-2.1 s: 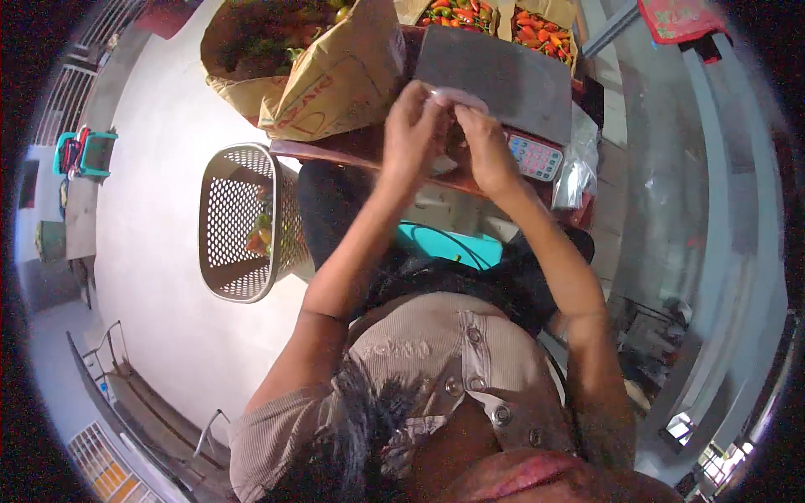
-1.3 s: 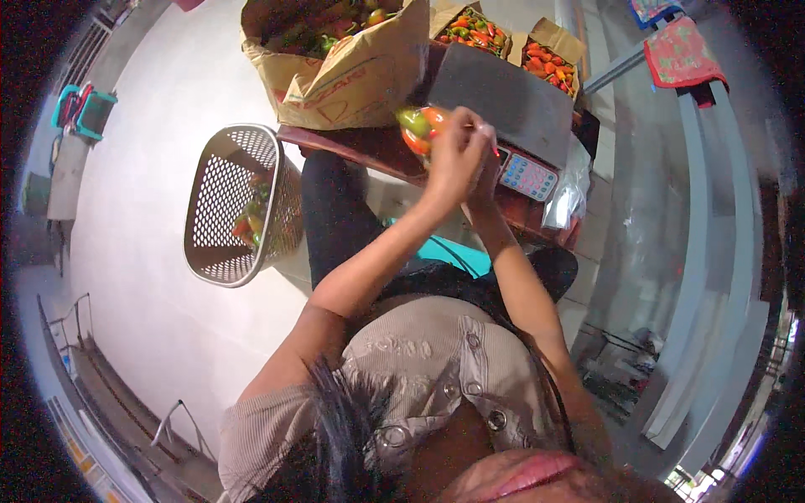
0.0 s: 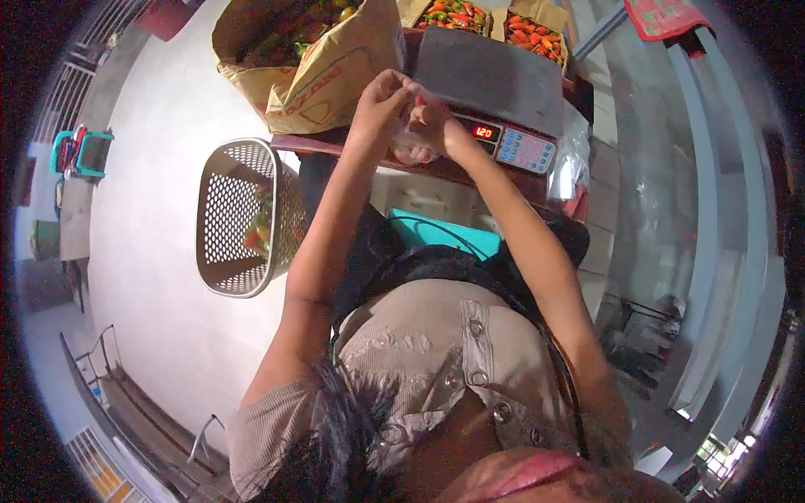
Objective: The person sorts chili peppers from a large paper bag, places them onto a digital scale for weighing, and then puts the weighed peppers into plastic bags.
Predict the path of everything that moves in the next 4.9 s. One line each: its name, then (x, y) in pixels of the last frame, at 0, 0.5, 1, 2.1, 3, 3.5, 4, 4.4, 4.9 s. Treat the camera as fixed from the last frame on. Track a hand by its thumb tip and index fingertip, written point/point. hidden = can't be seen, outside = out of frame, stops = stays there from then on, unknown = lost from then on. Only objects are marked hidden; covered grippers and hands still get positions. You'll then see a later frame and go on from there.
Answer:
clear plastic bag of chili peppers: (414, 138) (416, 121) (453, 157) (463, 169) (452, 172) (459, 168) (452, 166) stops
left hand: (413, 85)/(412, 88) (393, 61)/(391, 62) (484, 85)/(471, 57) (470, 135)/(474, 146) (468, 149)/(470, 169) (469, 158)/(477, 165) (460, 157)/(469, 155) (472, 159)/(477, 148) (458, 155)/(469, 134)
right hand: (408, 123)/(401, 119) (430, 90)/(441, 80) (457, 147)/(456, 110) (470, 66)/(454, 78) (648, 74)/(626, 59) (649, 59)/(634, 48) (676, 96)/(658, 105) (555, 104)/(554, 111) (481, 143)/(482, 116)

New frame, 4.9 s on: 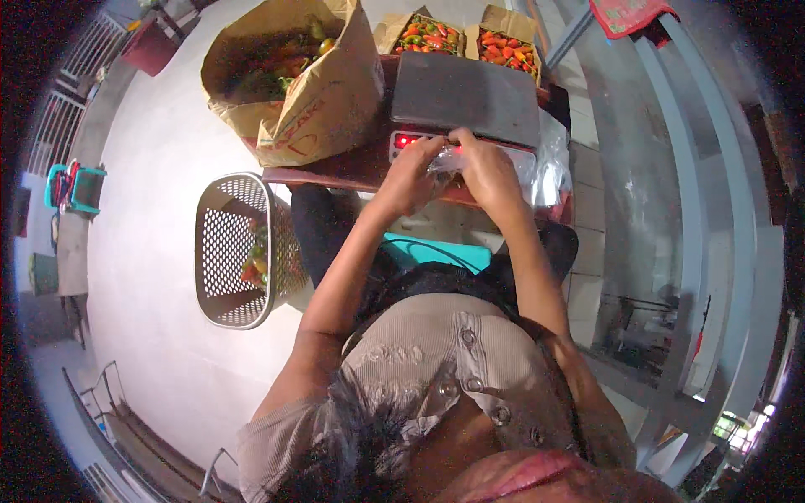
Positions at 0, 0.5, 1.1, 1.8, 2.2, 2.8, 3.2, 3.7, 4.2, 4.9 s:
clear plastic bag of chili peppers: (436, 180) (422, 181) (440, 138) (562, 130) (469, 106) (488, 146) (550, 165) (463, 158) (487, 182) (445, 204)
left hand: (439, 175)/(447, 154) (420, 175)/(427, 157) (456, 131)/(457, 109) (550, 79)/(540, 78) (475, 71)/(465, 65) (492, 128)/(488, 113) (540, 106)/(532, 88) (461, 123)/(463, 114) (480, 135)/(470, 127) (440, 163)/(436, 156)
right hand: (459, 161)/(457, 135) (476, 166)/(478, 176) (554, 139)/(552, 136) (515, 94)/(496, 87) (489, 109)/(484, 123) (527, 91)/(520, 94) (541, 126)/(503, 112) (515, 145)/(511, 154) (475, 167)/(458, 151) (456, 142)/(448, 152)

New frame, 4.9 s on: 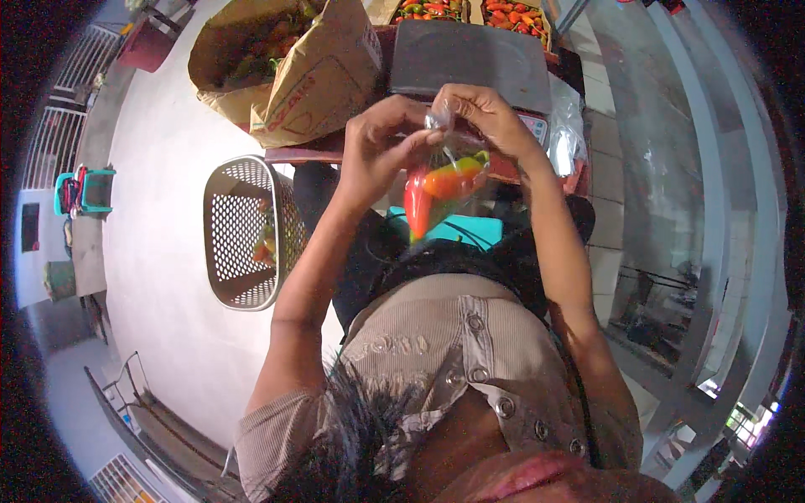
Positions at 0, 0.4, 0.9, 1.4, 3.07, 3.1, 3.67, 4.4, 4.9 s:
clear plastic bag of chili peppers: (444, 179) (455, 104) (429, 143) (431, 118) (448, 134) (447, 134) (449, 135) (442, 140) (430, 142)
left hand: (434, 135)/(430, 126) (420, 106)/(412, 103) (425, 128)/(417, 120) (430, 118)/(425, 110) (432, 105)/(426, 91) (431, 105)/(426, 91) (434, 111)/(432, 102) (435, 132)/(432, 110) (425, 123)/(427, 102)
right hand: (453, 111)/(445, 121) (436, 126)/(425, 135) (442, 117)/(448, 119) (441, 103)/(443, 106) (452, 102)/(459, 87) (452, 102)/(460, 89) (450, 102)/(454, 86) (452, 123)/(440, 115) (441, 127)/(437, 114)

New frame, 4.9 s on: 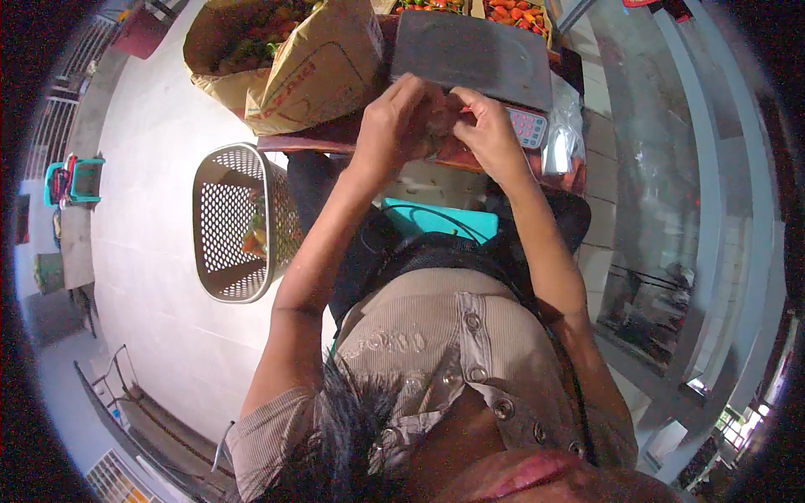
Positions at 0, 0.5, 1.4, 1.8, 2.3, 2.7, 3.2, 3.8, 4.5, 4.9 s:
clear plastic bag of chili peppers: (434, 133) (439, 143) (440, 143) (428, 176) (415, 194) (436, 140) (458, 138) (374, 147) (242, 251) (252, 235)
left hand: (431, 114)/(435, 93) (448, 127)/(437, 114) (443, 119)/(441, 114) (439, 147)/(431, 147) (435, 158)/(420, 165) (400, 99)/(416, 112) (391, 93)/(417, 93) (347, 161)/(374, 141) (224, 240)/(233, 237) (265, 240)/(252, 237)
right hand: (446, 119)/(442, 105) (448, 111)/(450, 122) (454, 117)/(446, 106) (457, 154)/(455, 166) (471, 165)/(469, 179) (506, 117)/(494, 113) (478, 149)/(460, 131) (407, 180)/(407, 133) (512, 164)/(502, 151) (576, 175)/(573, 166)

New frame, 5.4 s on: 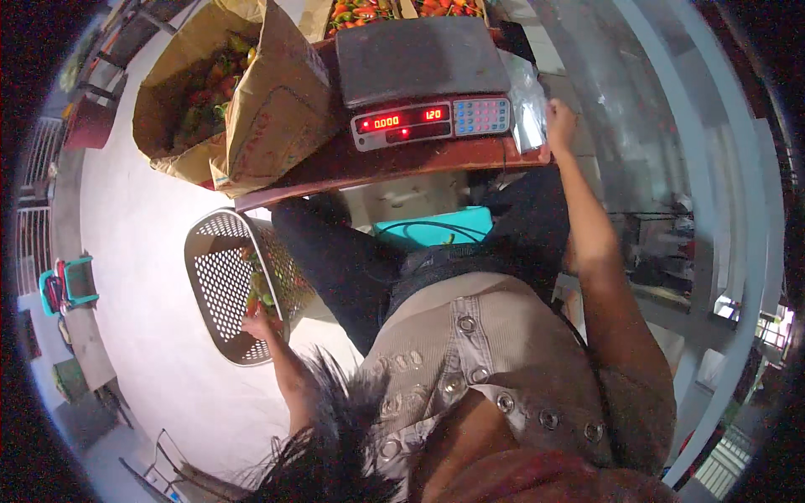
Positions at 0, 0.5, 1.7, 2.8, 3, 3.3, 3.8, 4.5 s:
clear plastic bag of chili peppers: (260, 303) hidden (261, 324) stops
empty clear plastic bag: (528, 116) (545, 69) (454, 170) (454, 194) (451, 208) (420, 190) (463, 190) (476, 193)
empty clear plastic bag: hidden (548, 70) (469, 170) (467, 187) (479, 166) (537, 91) (513, 237) (574, 108)
left hand: (257, 305)/(246, 320) (215, 241)/(204, 230) (426, 132)/(444, 124) (455, 141)/(464, 123) (451, 149)/(464, 142) (378, 125)/(392, 128) (447, 112)/(453, 125) (485, 166)/(481, 144)
right hand: (545, 104)/(550, 102) (567, 51)/(565, 53) (483, 103)/(479, 112) (496, 96)/(490, 109) (511, 81)/(502, 96) (601, 57)/(591, 62) (455, 178)/(438, 158) (581, 111)/(576, 101)

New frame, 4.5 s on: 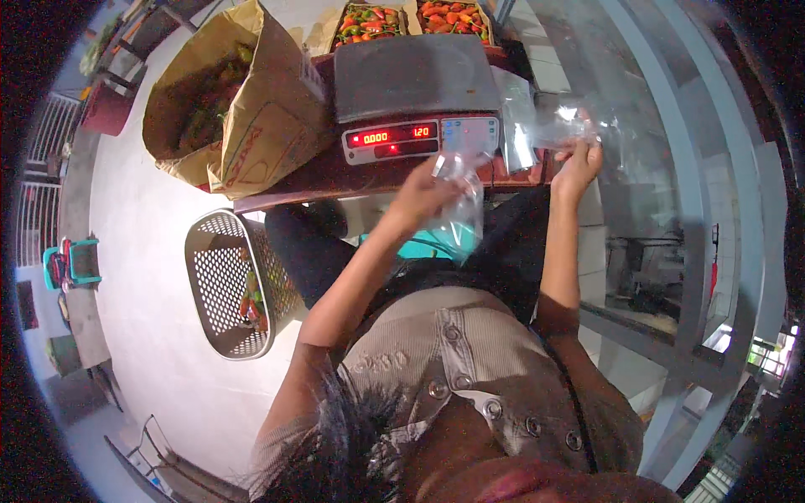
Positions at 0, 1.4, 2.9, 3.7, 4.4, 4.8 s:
empty clear plastic bag: (455, 211) (411, 188) (421, 165) (359, 156) (406, 206) (424, 199)
empty clear plastic bag: (563, 130) (477, 128) stops
left hand: (463, 185)/(463, 163) (416, 145)/(415, 146) (405, 165)/(397, 146) (299, 136)/(318, 142) (361, 164)/(332, 129) (389, 150)/(385, 155)
right hand: (574, 133)/(570, 123) (456, 121)/(453, 87) (439, 156)/(448, 150) (449, 133)/(439, 121) (417, 160)/(420, 155) (416, 154)/(424, 154)

